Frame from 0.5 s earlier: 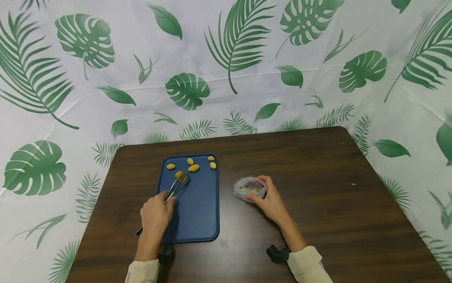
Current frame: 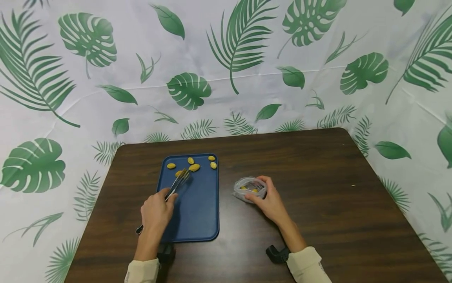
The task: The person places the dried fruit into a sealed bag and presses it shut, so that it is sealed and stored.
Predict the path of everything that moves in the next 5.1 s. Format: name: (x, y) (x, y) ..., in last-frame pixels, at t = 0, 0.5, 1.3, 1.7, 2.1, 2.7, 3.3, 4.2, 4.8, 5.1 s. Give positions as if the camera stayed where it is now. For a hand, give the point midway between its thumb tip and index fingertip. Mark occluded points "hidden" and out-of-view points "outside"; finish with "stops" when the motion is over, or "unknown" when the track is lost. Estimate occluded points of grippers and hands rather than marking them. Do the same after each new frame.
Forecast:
metal tongs: (169, 193) (173, 191) (178, 188) (181, 189) (184, 190) (189, 190) (196, 191) (205, 192) (209, 192) (211, 192)
small yellow dried fruit: (186, 174) (190, 170) (197, 167) (202, 167) (206, 168) (213, 167) (221, 172) (231, 173) (236, 175) (238, 175)
left hand: (176, 191) (179, 189) (184, 188) (189, 187) (191, 188) (197, 188) (205, 190) (214, 190) (219, 190) (220, 190)

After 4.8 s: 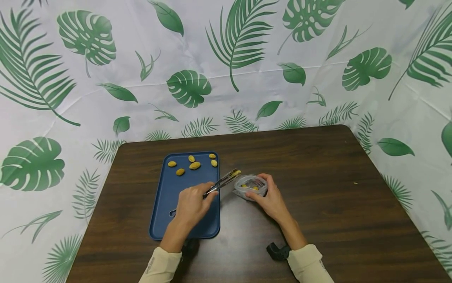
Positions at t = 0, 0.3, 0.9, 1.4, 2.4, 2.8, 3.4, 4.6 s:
metal tongs: (209, 190) (211, 190) (216, 191) (218, 187) (202, 188) (193, 185) (185, 185) (173, 187)
small yellow dried fruit: (237, 173) (238, 173) (244, 176) (247, 185) stops
left hand: (219, 188) (220, 188) (225, 189) (226, 188) (212, 186) (203, 184) (194, 183) (182, 186)

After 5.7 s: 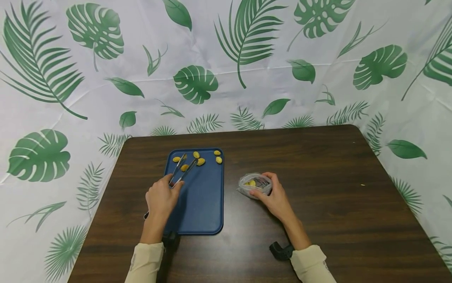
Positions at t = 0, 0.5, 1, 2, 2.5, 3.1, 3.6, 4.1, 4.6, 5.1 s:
metal tongs: (173, 182) (172, 183) (170, 184) (171, 185) (170, 184) (167, 181) (172, 180) (179, 181) (186, 181) (194, 182)
orange-yellow dried fruit: (184, 167) (184, 167) (184, 167) (183, 167) (183, 164) (181, 155) (188, 156) (196, 156) (205, 158) (215, 160)
left hand: (180, 178) (178, 179) (176, 182) (175, 184) (175, 182) (174, 175) (180, 177) (187, 178) (195, 179) (201, 180)

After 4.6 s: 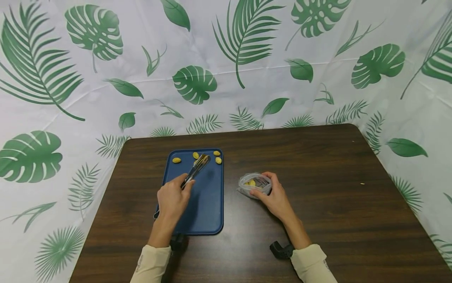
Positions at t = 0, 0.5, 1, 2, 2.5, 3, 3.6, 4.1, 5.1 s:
metal tongs: (186, 182) (193, 182) (199, 184) (208, 186) (213, 189) (218, 188) (223, 187) (215, 185) (199, 182)
orange-yellow dried fruit: (205, 159) (215, 160) (222, 162) (234, 166) (241, 170) (245, 172) (255, 185) stops
left hand: (194, 179) (201, 180) (208, 184) (218, 185) (224, 186) (228, 187) (231, 187) (225, 184) (208, 181)

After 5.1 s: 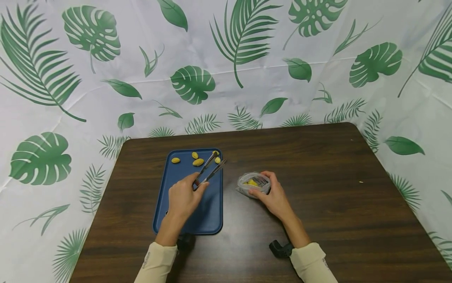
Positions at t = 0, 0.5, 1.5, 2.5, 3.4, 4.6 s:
metal tongs: (198, 182) (191, 179) (184, 179) stops
left hand: (207, 181) (199, 178) (191, 176) (187, 174) (188, 174) (189, 178)

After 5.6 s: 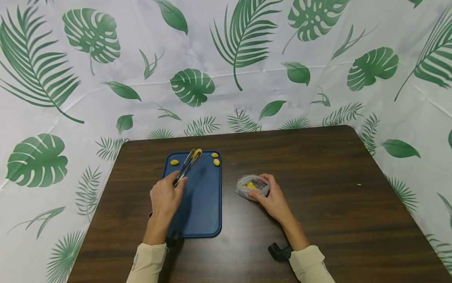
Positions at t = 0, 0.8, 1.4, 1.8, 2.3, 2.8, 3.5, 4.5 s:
metal tongs: (179, 178) (183, 178) (187, 180) (189, 180) (196, 183) (200, 183) (207, 186) (215, 191)
large yellow dried fruit: (198, 153) (203, 152) (208, 153) (211, 154) (221, 158) (225, 160) (235, 165) (244, 173)
left hand: (186, 176) (190, 175) (194, 176) (197, 177) (204, 181) (208, 183) (216, 185) (225, 189)

